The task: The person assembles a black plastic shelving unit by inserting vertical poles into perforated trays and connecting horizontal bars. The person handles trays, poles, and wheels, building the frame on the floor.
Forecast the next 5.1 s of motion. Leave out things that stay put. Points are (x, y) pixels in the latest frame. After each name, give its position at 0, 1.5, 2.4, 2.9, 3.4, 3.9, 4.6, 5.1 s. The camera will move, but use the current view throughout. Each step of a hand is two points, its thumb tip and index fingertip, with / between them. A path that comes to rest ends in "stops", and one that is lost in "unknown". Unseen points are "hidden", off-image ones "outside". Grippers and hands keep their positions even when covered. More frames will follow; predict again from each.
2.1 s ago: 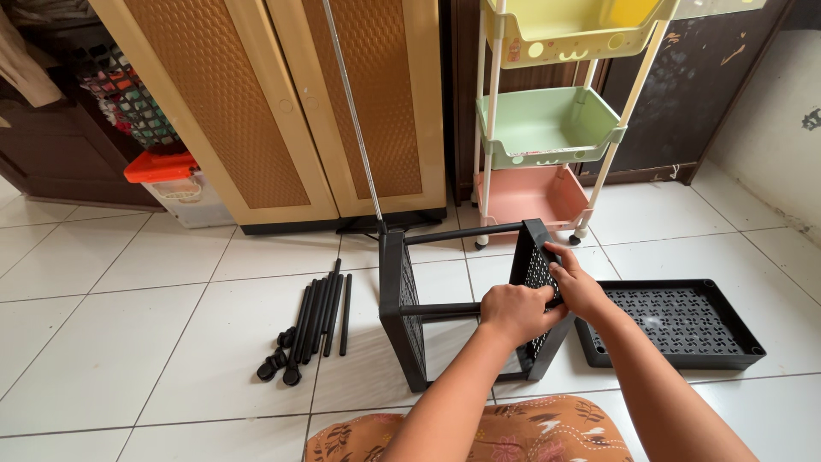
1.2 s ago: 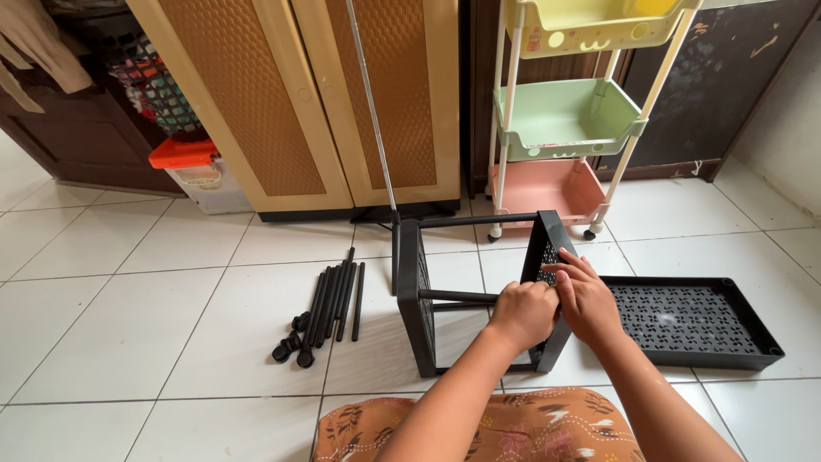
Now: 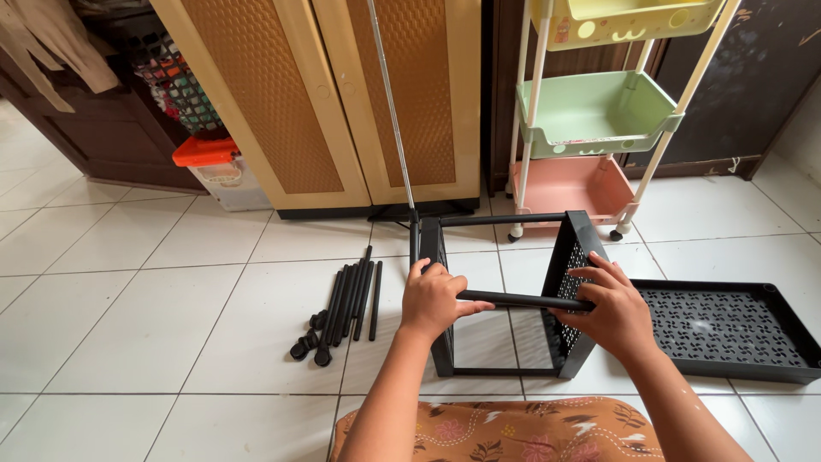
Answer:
black plastic rack frame with two perforated trays: (505, 295) (507, 298) (507, 298) (507, 298) (508, 298) (508, 299) (523, 300) (523, 300)
black plastic pole: (518, 300) (520, 299) (521, 300) (520, 300) (521, 300) (523, 299) (343, 241) (337, 310)
left hand: (491, 310)/(454, 297) (466, 292)/(461, 293) (468, 289)/(459, 294) (468, 289)/(459, 294) (468, 291)/(460, 294) (489, 309)/(465, 295) (355, 284)/(361, 282) (349, 338)/(344, 339)
right hand: (559, 312)/(584, 312) (566, 295)/(578, 296) (588, 299)/(585, 299) (583, 296)/(582, 296) (580, 295)/(578, 295) (565, 310)/(585, 270) (380, 322)/(372, 281) (366, 341)/(357, 295)

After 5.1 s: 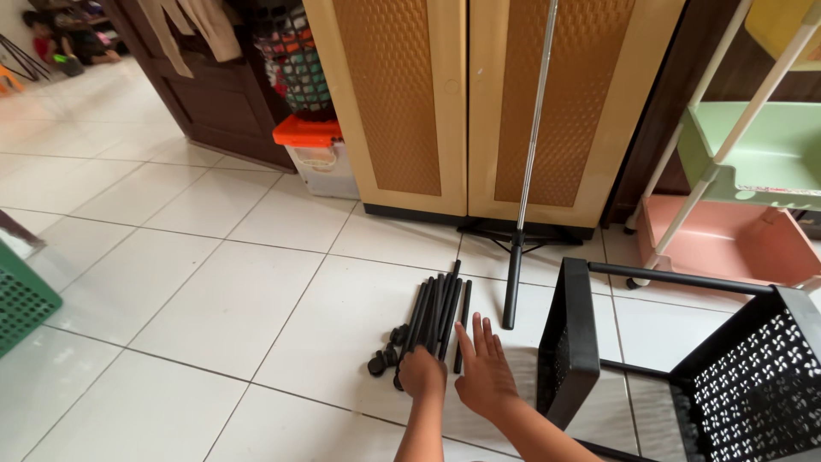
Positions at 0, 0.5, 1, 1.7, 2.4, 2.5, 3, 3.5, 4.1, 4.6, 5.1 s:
black plastic rack frame with two perforated trays: (667, 372) (667, 372) (667, 372) (631, 375) (606, 391) (608, 392) (601, 392) (599, 391) (600, 393) (603, 393) (622, 402)
black plastic pole: (428, 329) (427, 334) (432, 340) (440, 351) stops
black plastic pole: (677, 278) (677, 278) (677, 278) (677, 278) (624, 298) (626, 300) (618, 300) (615, 300) (614, 301) (619, 303) (637, 303)
left hand: (434, 361)/(428, 360) (425, 367)/(425, 367) (473, 307)/(459, 297) (572, 349)/(538, 290) (703, 328)/(695, 311) (713, 324)/(703, 307) (717, 315)/(704, 305) (717, 311)/(708, 307) (713, 318)/(706, 308) (710, 330)/(695, 313) (560, 304)/(561, 286)
right hand: (465, 378)/(461, 322) (465, 389)/(466, 332) (468, 362)/(462, 313) (772, 357)/(764, 301) (739, 325)/(746, 298) (739, 334)/(750, 296) (740, 337)/(743, 299) (742, 337)/(739, 299) (742, 336)/(738, 299) (739, 335)/(735, 319) (735, 328)/(736, 316)

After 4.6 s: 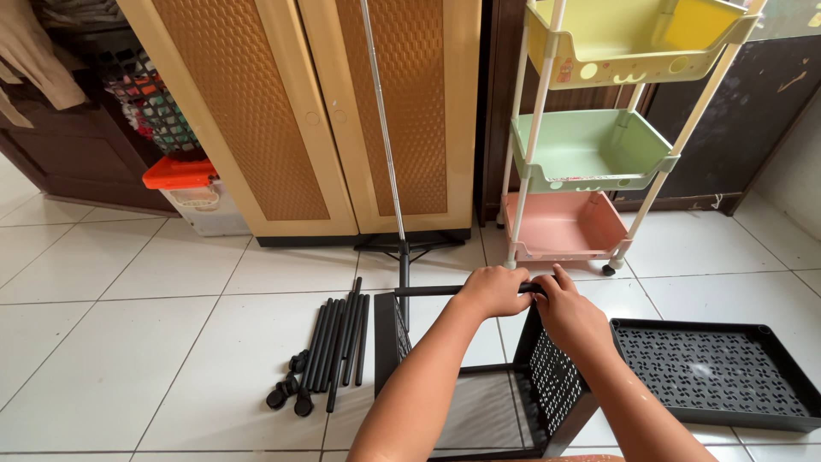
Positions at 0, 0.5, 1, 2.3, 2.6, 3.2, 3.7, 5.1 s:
black plastic rack frame with two perforated trays: (472, 370) (484, 375) stops
black plastic pole: (468, 290) (477, 289) (476, 291) (475, 288) (473, 288) (475, 306) (452, 302) (330, 348)
left hand: (530, 298)/(522, 286) (419, 301)/(417, 285) (414, 295)/(414, 292) (443, 289)/(439, 272) (458, 292)/(445, 269) (472, 302)/(467, 285) (450, 286)/(435, 275) (346, 360)/(342, 359)
right hand: (540, 296)/(539, 285) (539, 292)/(541, 283) (536, 294)/(539, 282) (519, 301)/(532, 284) (510, 301)/(525, 294) (495, 330)/(497, 310) (490, 328)/(496, 296) (539, 309)/(551, 298)

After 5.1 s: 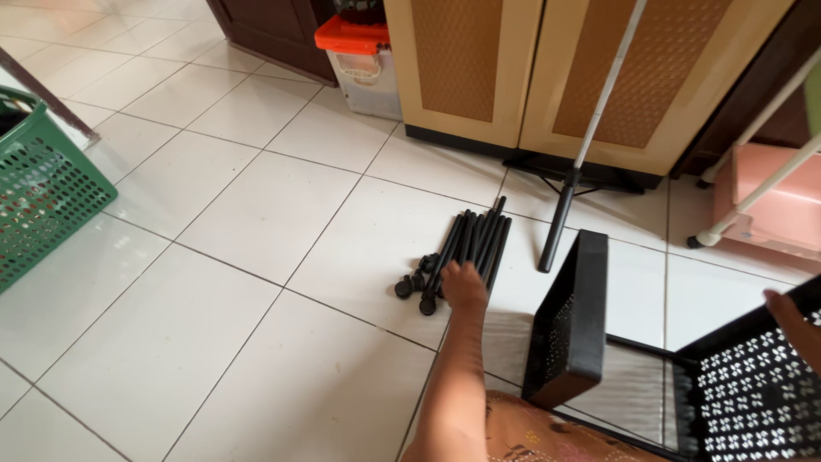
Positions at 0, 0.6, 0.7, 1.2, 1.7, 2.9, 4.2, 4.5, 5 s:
black plastic rack frame with two perforated trays: (667, 353) (687, 351) (699, 356) (714, 269) (673, 304) (727, 327) (722, 329) (710, 321) (696, 319)
black plastic pole: (629, 344) (629, 344) (629, 344) (629, 344) (629, 344) (736, 335) (727, 331) (722, 329) (721, 335)
left hand: (475, 270)/(472, 268) (594, 225)/(588, 250) (606, 246)/(596, 241) (589, 316)/(583, 267) (547, 334)/(556, 316) (630, 246)/(595, 224) (688, 258)/(688, 233) outside outside
right hand: (750, 299)/(774, 291) outside outside (790, 375)/outside (739, 397)/(785, 383) (617, 303)/(641, 300) outside outside outside

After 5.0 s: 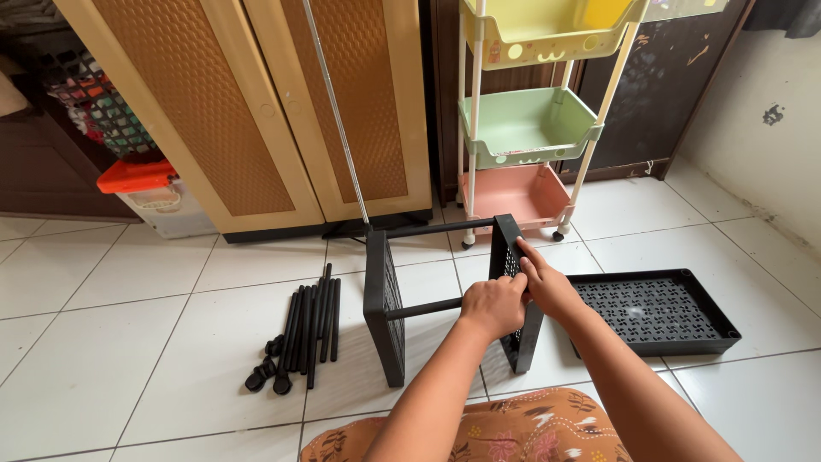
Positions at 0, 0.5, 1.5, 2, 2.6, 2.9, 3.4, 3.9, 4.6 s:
black plastic pole: (455, 303) (453, 308) (442, 305) (446, 297) (478, 270) (451, 253) (326, 262) (289, 328) hidden
left hand: (524, 297)/(516, 293) (526, 299)/(515, 299) (530, 305)/(505, 301) (513, 293)/(502, 277) (430, 291)/(428, 282) (422, 288)/(411, 278) (316, 306)/(308, 290) (280, 348)/(268, 339) (304, 342)/(297, 339)
right hand: (523, 263)/(519, 241) (522, 263)/(518, 242) (516, 265)/(514, 241) (510, 281)/(515, 277) (524, 246)/(528, 250) (498, 211)/(495, 206) (328, 243)/(356, 204) (316, 329)/(328, 305) (314, 337)/(324, 314)

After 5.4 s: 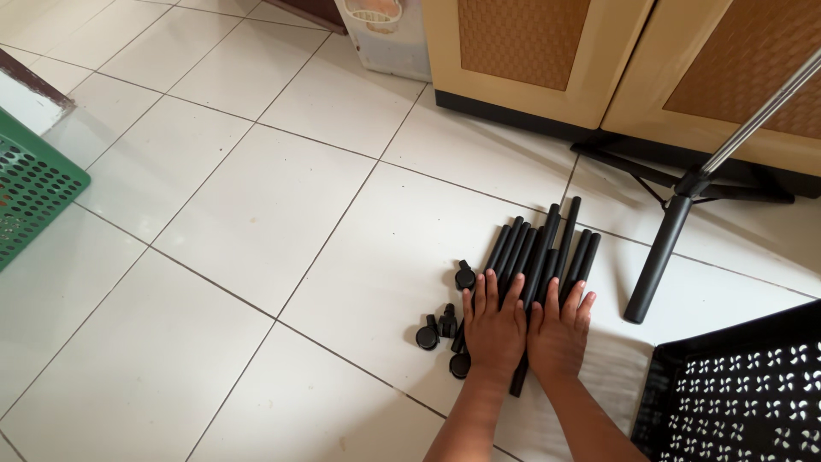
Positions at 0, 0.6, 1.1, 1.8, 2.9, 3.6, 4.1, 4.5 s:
bunch of black plastic poles: (535, 280) (535, 280) (527, 283) (520, 287) (532, 281) stops
bunch of black caster wheels: (446, 322) (446, 322) (446, 322) (446, 322) (441, 307) (443, 287) (454, 278) (450, 279)
left hand: (520, 302)/(516, 276) (522, 307)/(519, 285) (541, 264)/(543, 241) (579, 234)/(571, 227) (442, 350)/(432, 313) (431, 294)/(433, 277) (461, 293)/(445, 278) (460, 289)/(436, 273)
right hand: (534, 306)/(554, 280) (535, 308)/(549, 282) (520, 339)/(550, 297) (511, 366)/(541, 313) (461, 337)/(452, 302) (451, 324)/(455, 297) (563, 317)/(589, 296) (561, 315)/(586, 291)

